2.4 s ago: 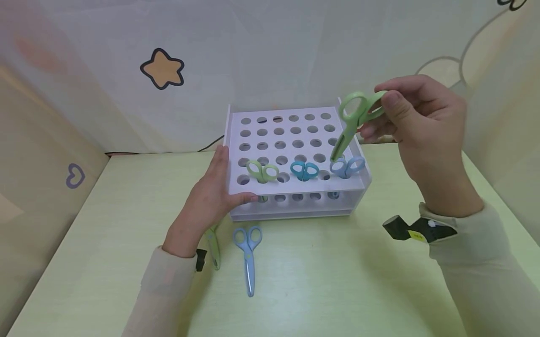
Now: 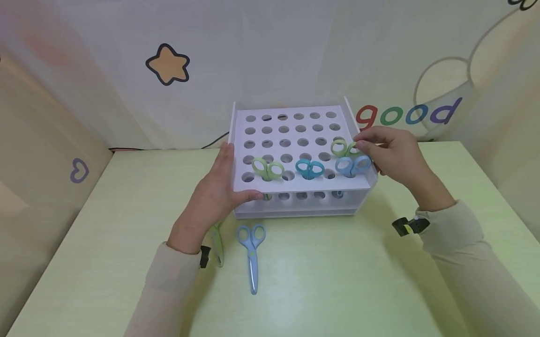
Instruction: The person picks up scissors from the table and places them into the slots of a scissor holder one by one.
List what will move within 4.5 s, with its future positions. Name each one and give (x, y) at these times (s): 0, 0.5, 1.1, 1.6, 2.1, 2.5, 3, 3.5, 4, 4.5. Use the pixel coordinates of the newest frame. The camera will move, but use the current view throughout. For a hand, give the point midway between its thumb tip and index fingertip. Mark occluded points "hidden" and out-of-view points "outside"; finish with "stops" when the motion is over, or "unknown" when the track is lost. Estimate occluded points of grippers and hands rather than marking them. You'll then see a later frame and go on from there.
light blue safety scissors: (251, 252) (251, 252) (251, 252) (251, 252) (251, 252) (251, 252) (251, 251) (251, 254) (252, 261) (259, 262)
right hand: (353, 145) (364, 132) (313, 179) (285, 204) (277, 215) (266, 224) (259, 230) (260, 233) (262, 240) (271, 240)

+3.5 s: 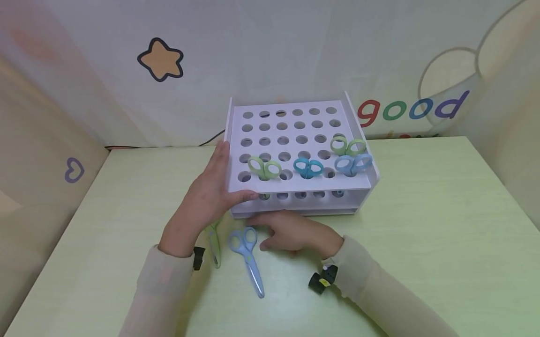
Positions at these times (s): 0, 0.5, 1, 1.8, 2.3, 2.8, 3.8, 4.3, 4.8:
light blue safety scissors: (248, 256) (250, 263) (257, 264) (271, 231) (289, 215) (305, 184) (330, 123) (326, 109) (314, 125)
right hand: (258, 233) (260, 240) (269, 241) (277, 206) (296, 189) (321, 163) (352, 96) (344, 88) (323, 108)

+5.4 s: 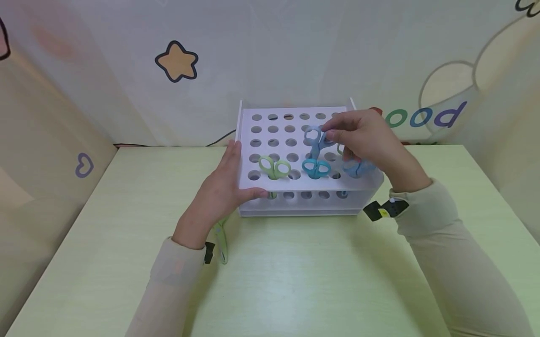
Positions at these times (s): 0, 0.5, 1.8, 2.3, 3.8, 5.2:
green safety scissors: (221, 237) (221, 237) (221, 237) (221, 237) (221, 237) (222, 218)
left hand: (257, 166) (258, 166) (254, 169) (254, 169) (220, 178) (214, 208)
right hand: (324, 136) (318, 146) (347, 145) (363, 148) (354, 165) (354, 164)

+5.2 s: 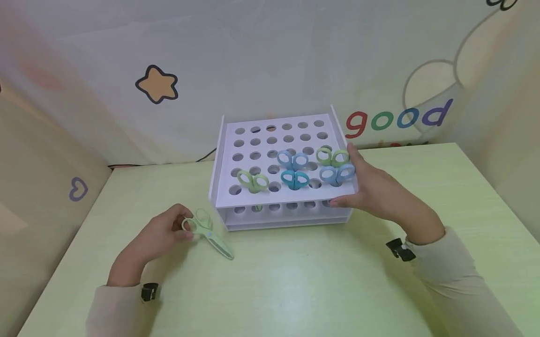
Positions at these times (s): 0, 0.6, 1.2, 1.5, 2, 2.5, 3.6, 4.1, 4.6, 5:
green safety scissors: (207, 233) (202, 222) (194, 207) (195, 206) (192, 198) (197, 184) (226, 146) (246, 151) (253, 161) (255, 167)
left hand: (202, 222) (194, 210) (184, 195) (186, 189) (190, 179) (192, 161) (217, 130) (237, 139) (246, 152) (247, 160)

